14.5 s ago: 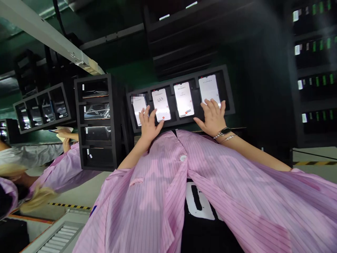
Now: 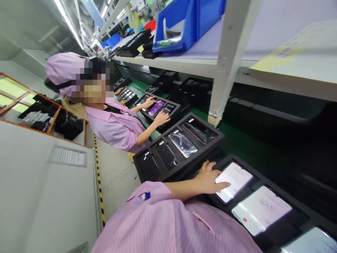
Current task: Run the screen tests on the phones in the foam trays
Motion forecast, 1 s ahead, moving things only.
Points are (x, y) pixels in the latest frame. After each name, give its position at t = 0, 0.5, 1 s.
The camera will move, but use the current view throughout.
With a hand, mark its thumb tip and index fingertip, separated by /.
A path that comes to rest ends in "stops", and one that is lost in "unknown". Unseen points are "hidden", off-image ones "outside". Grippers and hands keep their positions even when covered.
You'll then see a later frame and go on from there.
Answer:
black smartphone: (233, 181) (233, 181) (246, 174)
left hand: (235, 191)/(223, 174) (249, 198)/(232, 174) (237, 165)/(240, 168)

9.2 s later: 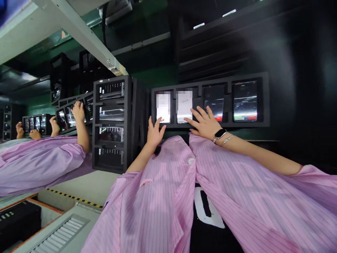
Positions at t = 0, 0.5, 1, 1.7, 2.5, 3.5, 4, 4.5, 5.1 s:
left hand: (165, 126)/(160, 118) (180, 126)/(178, 117) (180, 127)/(178, 119) (170, 123)/(163, 112) (186, 128)/(179, 123) (183, 118)/(177, 107) (182, 120)/(180, 114) (180, 119)/(180, 113) (182, 122)/(180, 115)
right hand: (190, 128)/(186, 118) (206, 128)/(209, 115) (220, 130)/(231, 115) (218, 123)/(226, 107) (236, 125)/(232, 121) (206, 121)/(211, 108) (203, 122)/(207, 111) (203, 121)/(207, 110) (200, 129)/(206, 111)

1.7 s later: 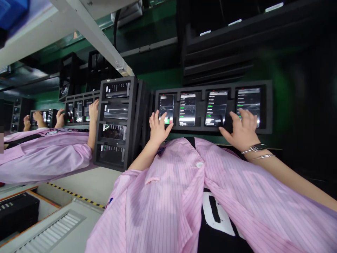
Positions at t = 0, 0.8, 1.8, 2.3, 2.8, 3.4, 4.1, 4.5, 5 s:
left hand: (172, 124)/(166, 113) (187, 129)/(181, 124) (185, 120)/(180, 109) (184, 122)/(182, 115) (183, 121)/(183, 115) (184, 124)/(182, 117) (183, 122)/(183, 115) (174, 119)/(170, 111) (165, 123)/(161, 117)
right hand: (221, 127)/(229, 112) (238, 129)/(234, 125) (208, 124)/(214, 112) (205, 125)/(210, 114) (205, 124)/(210, 113) (201, 131)/(209, 115) (201, 130)/(209, 113) (205, 130)/(213, 113) (206, 132)/(214, 116)

